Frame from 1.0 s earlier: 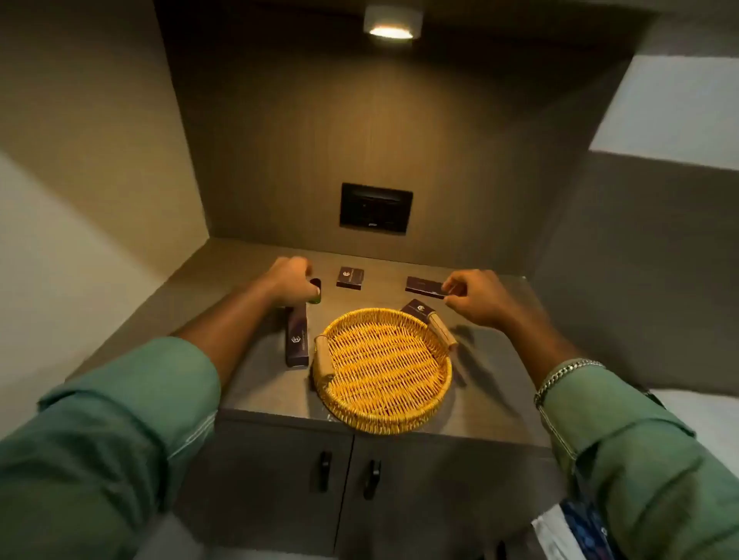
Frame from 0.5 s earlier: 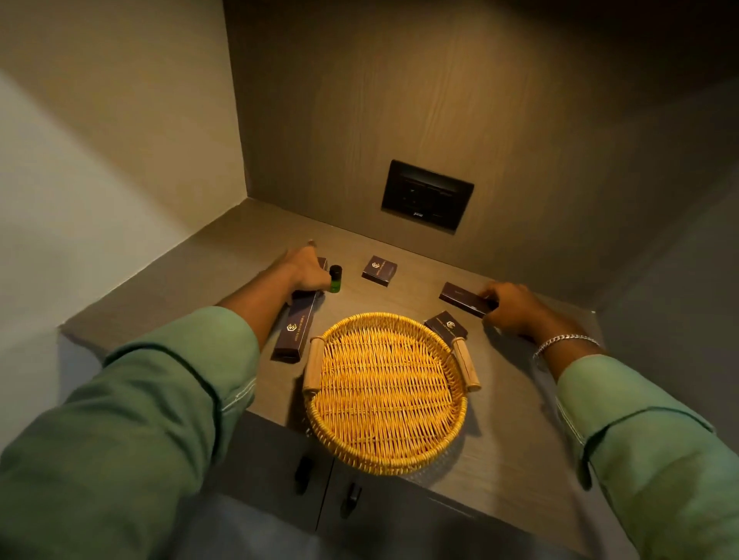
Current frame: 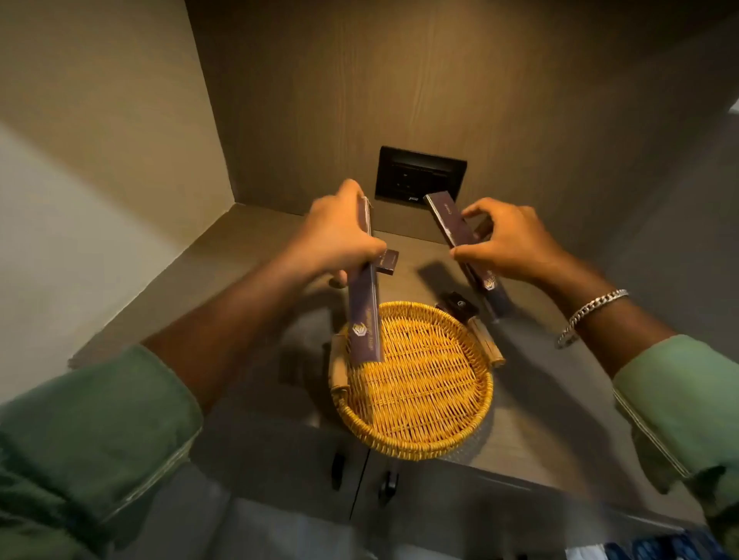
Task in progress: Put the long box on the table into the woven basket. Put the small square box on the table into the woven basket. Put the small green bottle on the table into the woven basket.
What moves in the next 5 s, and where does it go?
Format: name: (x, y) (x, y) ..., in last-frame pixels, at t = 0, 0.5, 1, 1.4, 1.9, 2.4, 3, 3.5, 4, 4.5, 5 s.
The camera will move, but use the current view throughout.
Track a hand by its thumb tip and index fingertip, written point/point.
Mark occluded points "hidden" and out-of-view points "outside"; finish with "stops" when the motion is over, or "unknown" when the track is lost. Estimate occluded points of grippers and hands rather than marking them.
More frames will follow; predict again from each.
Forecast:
long dark purple box: (364, 283) (358, 354) (351, 337) stops
long dark purple box: (465, 251) (441, 356) (429, 345) stops
small square purple box: (387, 261) (387, 261) (387, 261) (397, 258) (413, 254) (402, 348) (413, 365) (386, 355) stops
small square purple box: (458, 306) (458, 306) (458, 306) (462, 305) (480, 290) (430, 378) (412, 414) (356, 386) stops
small green bottle with black cap: (339, 273) (339, 273) (339, 273) (339, 273) (339, 273) (339, 273) (339, 273) (339, 273) (339, 273) (339, 273) (336, 257)
round woven basket with wooden handles: (413, 379) (413, 379) (413, 379) (413, 379) (413, 379) (413, 379) (413, 379) (413, 379) (393, 376) (386, 370) (384, 370)
left hand: (380, 251)/(364, 208) (387, 317)/(360, 280) (406, 244)/(400, 208) (405, 261)/(394, 252) (414, 279)/(420, 213) (403, 365)/(411, 336) (414, 378)/(427, 347) (351, 364)/(350, 341) (330, 332)/(326, 314) (323, 313)/(321, 306) (321, 319)/(320, 309)
right hand: (451, 255)/(463, 213) (424, 340)/(432, 318) (480, 288)/(476, 274) (470, 318)/(437, 297) (479, 302)/(473, 270) (408, 390)/(430, 353) (391, 414)/(426, 397) (478, 354)/(478, 335) (462, 374)/(465, 354) (350, 233)/(351, 228) (335, 258)/(342, 252)

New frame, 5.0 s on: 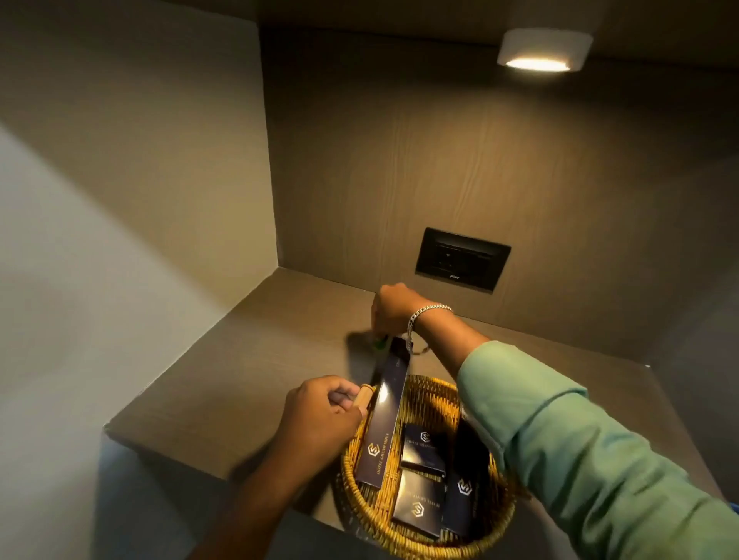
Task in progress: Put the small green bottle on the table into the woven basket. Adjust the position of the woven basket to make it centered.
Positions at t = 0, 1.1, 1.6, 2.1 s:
small green bottle with black cap: (380, 338) (427, 459) (405, 528) (405, 528)
round woven basket with wooden handles: (425, 468) (423, 464) (420, 460) (419, 409)
left hand: (362, 405)/(362, 394) (365, 403)/(358, 389) (355, 406)/(357, 389) (369, 361)/(370, 351)
right hand: (375, 334)/(382, 328) (426, 410)/(424, 370) (512, 459)/(514, 446) (498, 402)/(500, 404)

